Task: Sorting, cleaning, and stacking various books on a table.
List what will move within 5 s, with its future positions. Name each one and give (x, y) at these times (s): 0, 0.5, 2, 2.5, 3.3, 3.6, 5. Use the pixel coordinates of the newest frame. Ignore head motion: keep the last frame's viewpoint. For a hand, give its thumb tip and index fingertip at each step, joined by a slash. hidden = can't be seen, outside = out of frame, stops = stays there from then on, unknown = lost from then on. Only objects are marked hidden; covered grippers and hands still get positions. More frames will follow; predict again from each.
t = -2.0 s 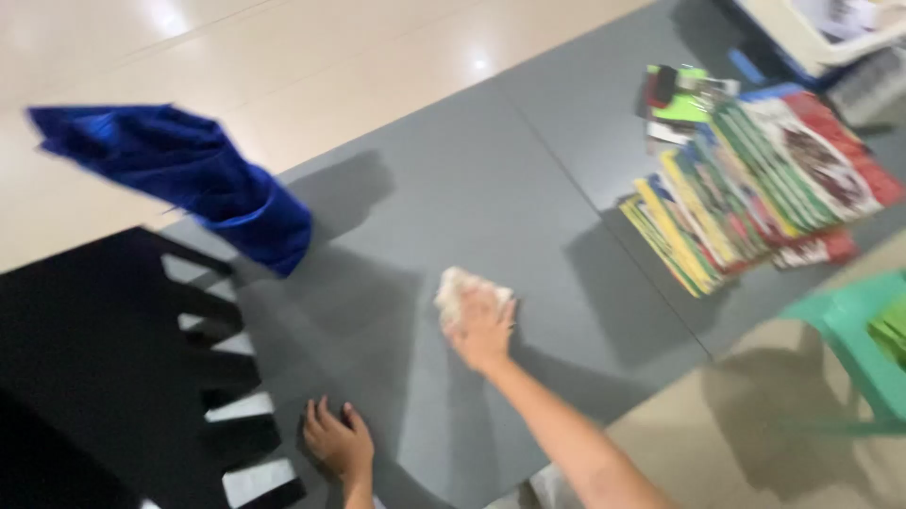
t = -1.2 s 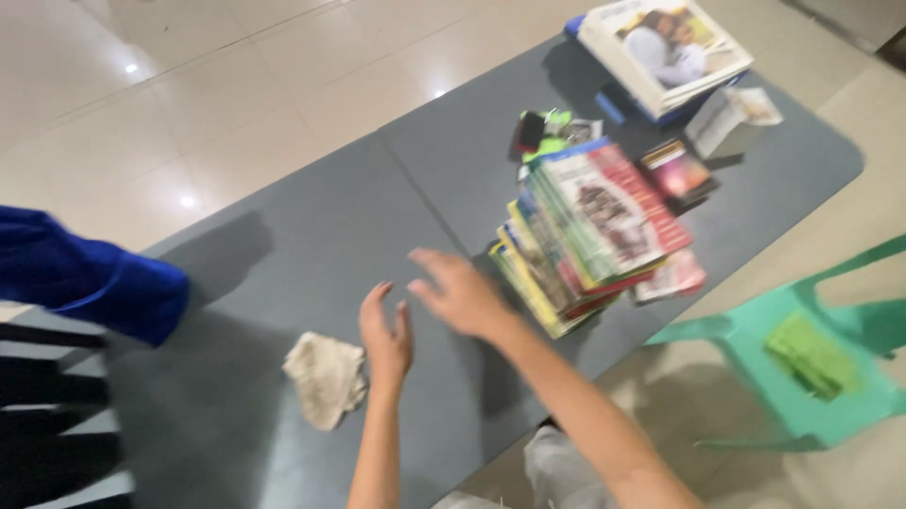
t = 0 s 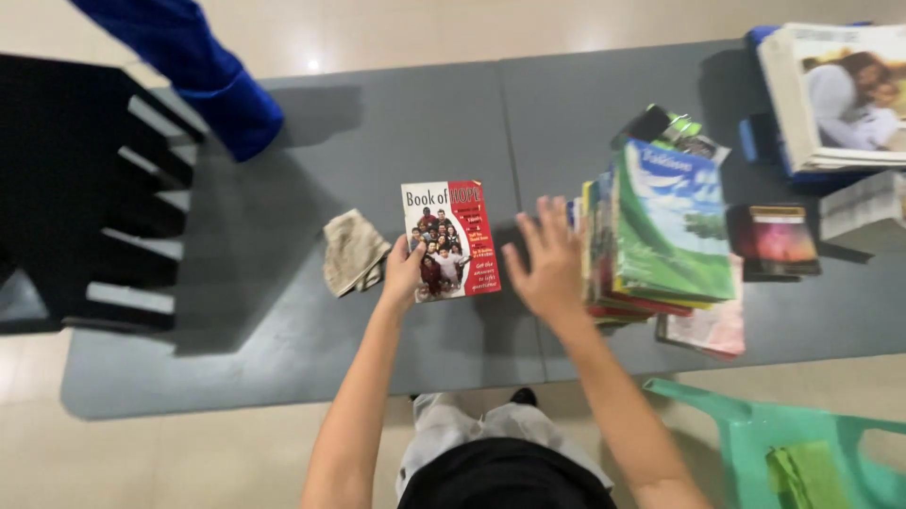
red Book of Hope booklet: (450, 239) (423, 260) (403, 259) stops
blue-green Tukion booklet: (677, 219) (665, 209) (487, 245) (508, 240) hidden hidden hidden
blue-green Tukion booklet: hidden hidden (682, 232) (663, 232) (486, 221) (478, 266) (488, 263)
red Book of Hope booklet: hidden hidden hidden hidden (660, 236) (660, 236) (622, 229)
left hand: (423, 243)/(425, 234) (452, 234)/(440, 216) (449, 293)/(442, 255) (637, 226)/(622, 182) (467, 229)/(454, 204) (460, 274)/(444, 257) (597, 226)/(581, 213)
right hand: (508, 248)/(523, 215) (598, 232)/(648, 206) (479, 289)/(481, 258) (703, 224)/(761, 206) (505, 244)/(529, 200) (495, 275)/(506, 250) (633, 245)/(654, 216)

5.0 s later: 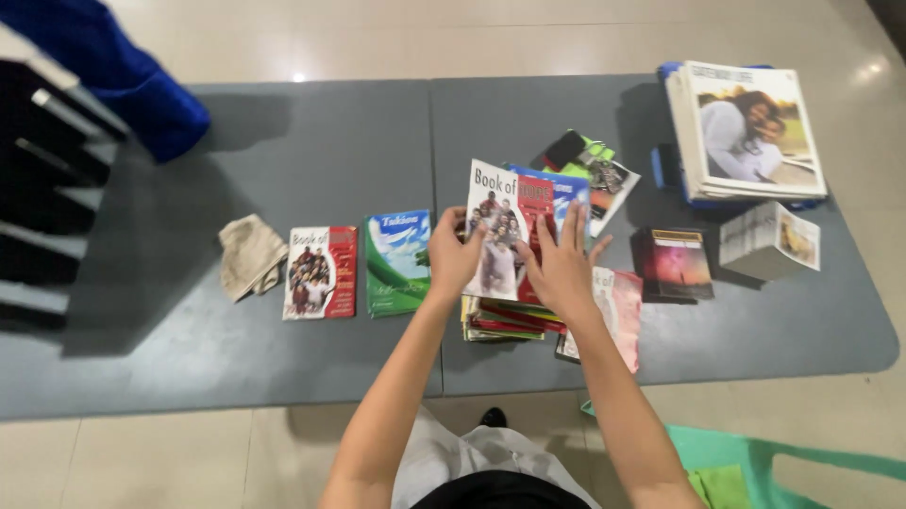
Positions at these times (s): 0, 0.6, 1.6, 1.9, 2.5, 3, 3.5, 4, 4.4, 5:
red Book of Hope booklet: (511, 230) (336, 302) (325, 271) stops
blue-green Tukion booklet: (566, 201) (566, 201) (566, 201) (541, 232) (441, 215) (395, 274) (393, 257) (397, 249) stops
red Book of Hope booklet: hidden hidden hidden hidden (551, 245) (551, 245) (551, 245) (545, 245) (528, 236) (481, 212)
left hand: (486, 228)/(473, 216) (316, 303)/(309, 291) (424, 254)/(408, 235) (530, 234)/(503, 211) (413, 225)/(404, 205) (378, 281)/(366, 267) (388, 282)/(363, 258) (507, 228)/(490, 231) (512, 229)/(494, 228) (448, 207)/(453, 207)
right hand: (520, 245)/(542, 217) (350, 312)/(366, 273) (439, 265)/(445, 248) (553, 246)/(585, 219) (441, 246)/(467, 206) (411, 294)/(424, 267) (410, 289)/(429, 259) (537, 253)/(562, 238) (558, 261)/(558, 240) (605, 314)/(652, 317)

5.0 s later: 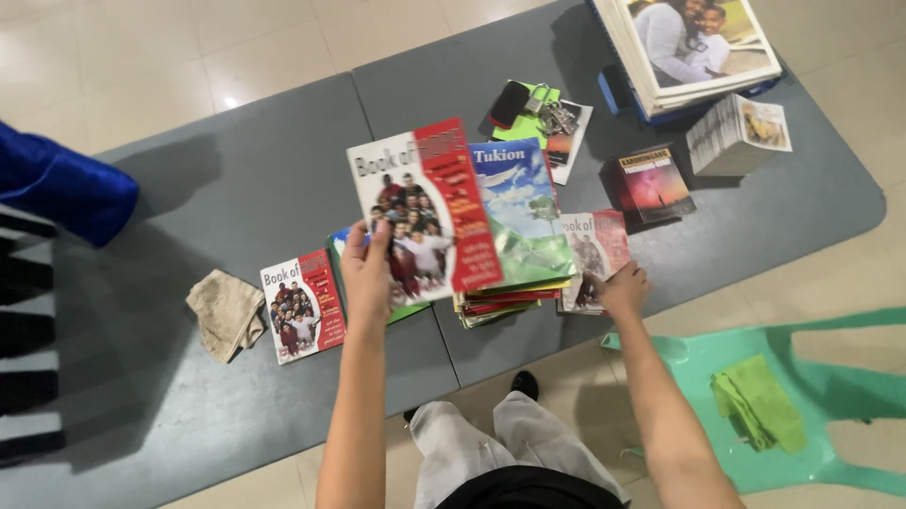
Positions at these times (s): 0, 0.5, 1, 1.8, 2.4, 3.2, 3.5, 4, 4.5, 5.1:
red Book of Hope booklet: (425, 212) (522, 218) (495, 225) (445, 219) (349, 304) (309, 305) (319, 304) (297, 290) (307, 296) (233, 313)
small pile of red Book of Hope booklets: (596, 262) (563, 260) (548, 252) (405, 199) (341, 297) hidden hidden hidden hidden hidden
left hand: (381, 219)/(388, 218) (512, 213)/(502, 209) (476, 223)/(467, 222) (414, 248)/(392, 224) (326, 331)/(301, 302) (297, 325)/(272, 322) (305, 309)/(286, 323) (279, 324)/(258, 300) (286, 325)/(268, 313) (220, 344)/(213, 346)
right hand: (584, 275)/(631, 265) (570, 274)/(585, 269) (556, 259)/(584, 249) (481, 238)/(495, 178) (374, 312)/(366, 285) (326, 320)/(338, 283) (331, 314)/(354, 281) (299, 301)/(307, 252) (323, 304)/(324, 289) (264, 325)/(271, 297)

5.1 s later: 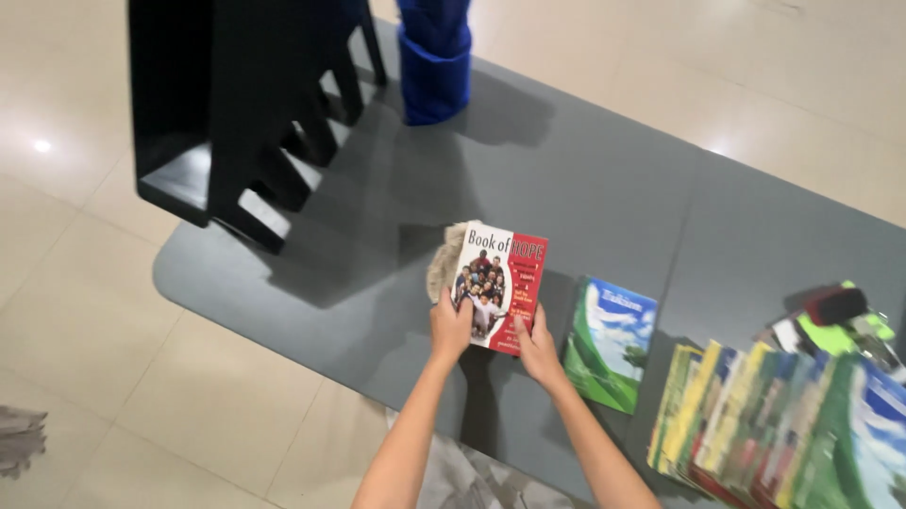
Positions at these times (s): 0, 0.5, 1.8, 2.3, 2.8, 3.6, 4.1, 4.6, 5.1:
beige cleaning cloth: (446, 262) (446, 262) (446, 262) (446, 262) (446, 262) (446, 262) (396, 234) (376, 213) (376, 213)
blue-green Tukion booklet: (610, 344) (610, 344) (610, 344) (604, 327) (646, 307) (597, 254) (485, 175) (470, 178) (462, 183)
red Book of Hope booklet: (498, 287) (400, 177) (388, 151) stops
left hand: (466, 298)/(453, 289) (371, 177)/(364, 180) (543, 272)/(544, 251) (580, 327)/(562, 307) (607, 302)/(610, 281) (543, 261)/(548, 236) (401, 239)/(401, 224) (453, 198)/(434, 170) (433, 209)/(425, 182)
right hand: (513, 319)/(529, 297) (409, 198)/(421, 187) (614, 315)/(640, 310) (608, 350)/(636, 345) (639, 335)/(658, 328) (594, 299)/(600, 282) (496, 211)/(500, 200) (484, 218)/(503, 201) (484, 230)/(506, 216)

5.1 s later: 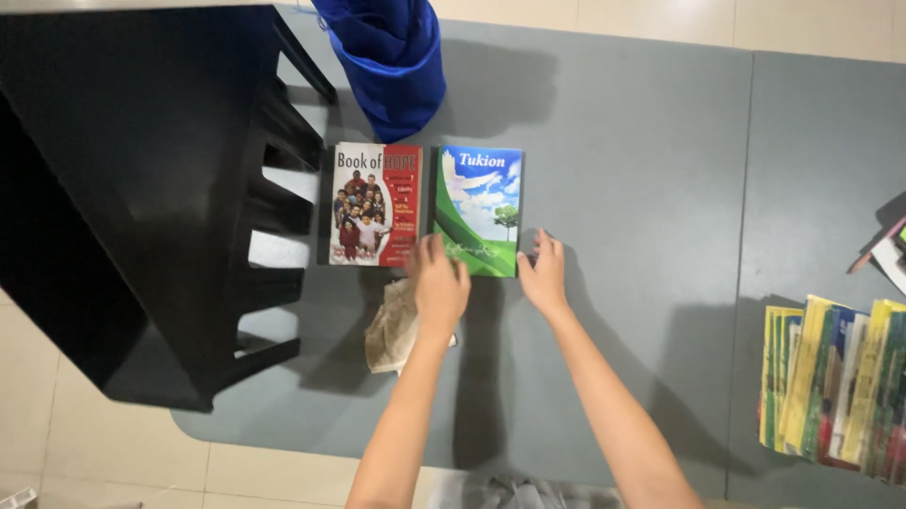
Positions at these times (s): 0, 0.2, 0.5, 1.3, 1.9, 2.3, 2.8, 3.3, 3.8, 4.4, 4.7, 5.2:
beige cleaning cloth: (399, 327) (411, 330) (490, 361) (760, 335) (739, 315) stops
blue-green Tukion booklet: outside outside outside outside outside outside outside outside (655, 401) (560, 256) (505, 203) (499, 200)
left hand: (460, 262)/(439, 232) (451, 303)/(415, 280) (517, 332)/(486, 317) (870, 347)/(841, 283) outside outside outside outside (610, 394)/(601, 366) (517, 297)/(494, 267) (475, 235)/(451, 210) (473, 234)/(447, 211)
right hand: (521, 255)/(541, 228) (552, 280)/(565, 254) (625, 342)/(631, 315) outside outside outside outside outside (691, 408)/(697, 390) (564, 298)/(596, 272) (515, 244)/(546, 215) (512, 245)/(541, 216)

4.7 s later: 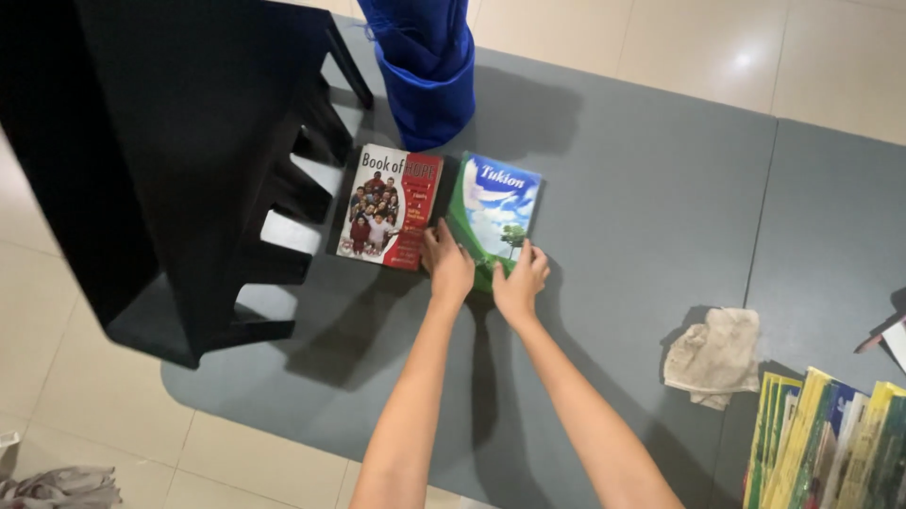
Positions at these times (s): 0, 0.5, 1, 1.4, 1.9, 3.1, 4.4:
red Book of Hope booklet: hidden hidden hidden hidden hidden outside (582, 388)
left hand: (461, 246)/(441, 219) (460, 245)/(438, 220) (458, 247)/(441, 219) (454, 281)/(431, 239) (449, 292)/(429, 256) (883, 465)/(869, 439) (529, 353)/(526, 336)
right hand: (498, 261)/(532, 236) (496, 261)/(528, 237) (500, 263)/(532, 238) (484, 293)/(525, 239) (502, 311)/(547, 258) outside (577, 365)/(589, 348)

